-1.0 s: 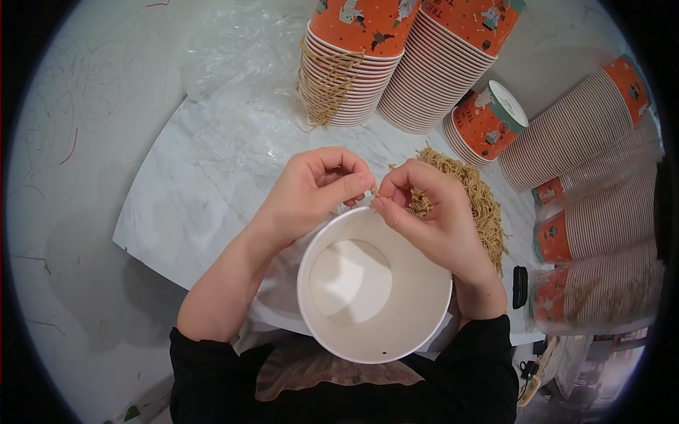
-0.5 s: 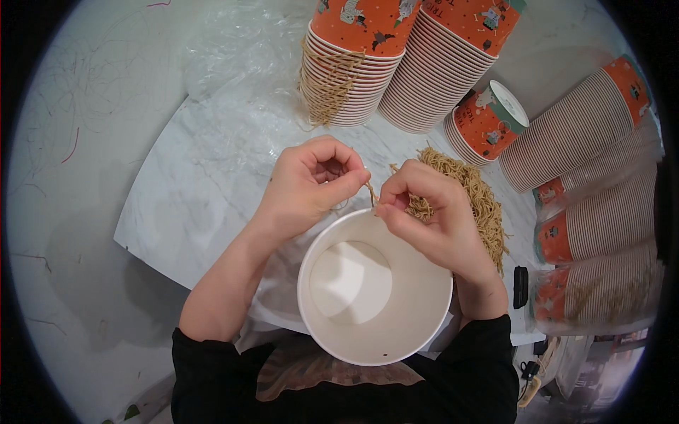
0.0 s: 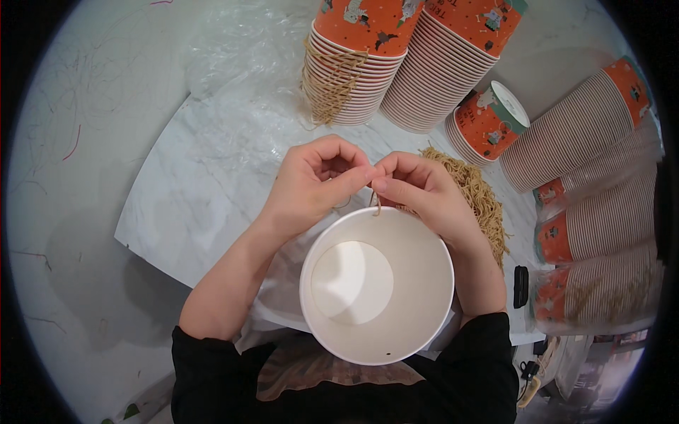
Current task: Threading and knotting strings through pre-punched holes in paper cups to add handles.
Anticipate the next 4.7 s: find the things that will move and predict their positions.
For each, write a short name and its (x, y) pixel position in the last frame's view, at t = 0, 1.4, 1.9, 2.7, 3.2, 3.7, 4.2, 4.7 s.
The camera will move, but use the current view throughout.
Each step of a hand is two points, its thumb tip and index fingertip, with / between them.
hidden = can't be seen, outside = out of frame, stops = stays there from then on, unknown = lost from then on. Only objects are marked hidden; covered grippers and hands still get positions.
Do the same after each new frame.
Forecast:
orange printed paper cup with white interior: (377, 285) (377, 285) (377, 285) (377, 285) (377, 285) (366, 259) (436, 220) (422, 204)
tan twine string: (376, 198) (375, 210) (421, 158) (396, 194) (386, 209) (467, 175) (486, 195) (463, 180)
left hand: (368, 174)/(365, 169) (379, 190)/(391, 192) (364, 175)/(368, 174) (383, 210)/(391, 193) (382, 200)/(380, 185) (350, 355)/(390, 335) (456, 233)/(468, 173) (442, 221)/(452, 156)
right hand: (374, 183)/(373, 186) (385, 142)/(350, 174) (535, 126)/(533, 125) (416, 180)/(412, 169) (408, 209)/(403, 200) (514, 169)/(524, 161) (492, 209)/(515, 199) (470, 201)/(487, 189)

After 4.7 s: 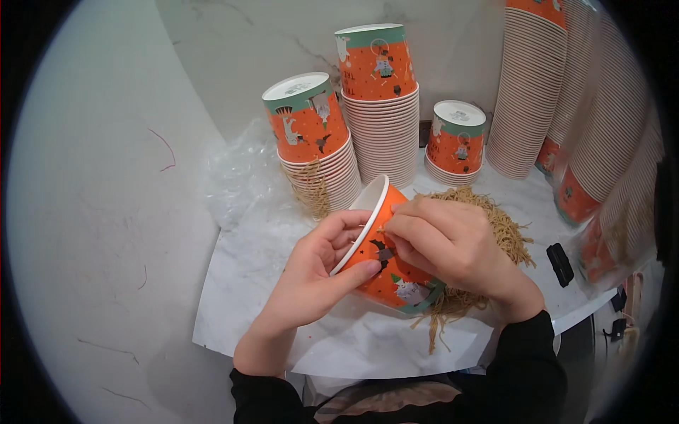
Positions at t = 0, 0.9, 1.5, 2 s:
orange printed paper cup with white interior: (388, 254) (379, 266) (376, 263) (384, 273)
tan twine string: (384, 230) (368, 225) (383, 229) (378, 229)
left hand: (381, 265)/(378, 215) (361, 237)/(372, 221) (358, 250)/(360, 246) (360, 240)/(370, 224)
right hand: (404, 239)/(402, 227) (388, 233)/(380, 220) (406, 226)/(403, 217) (389, 237)/(382, 225)

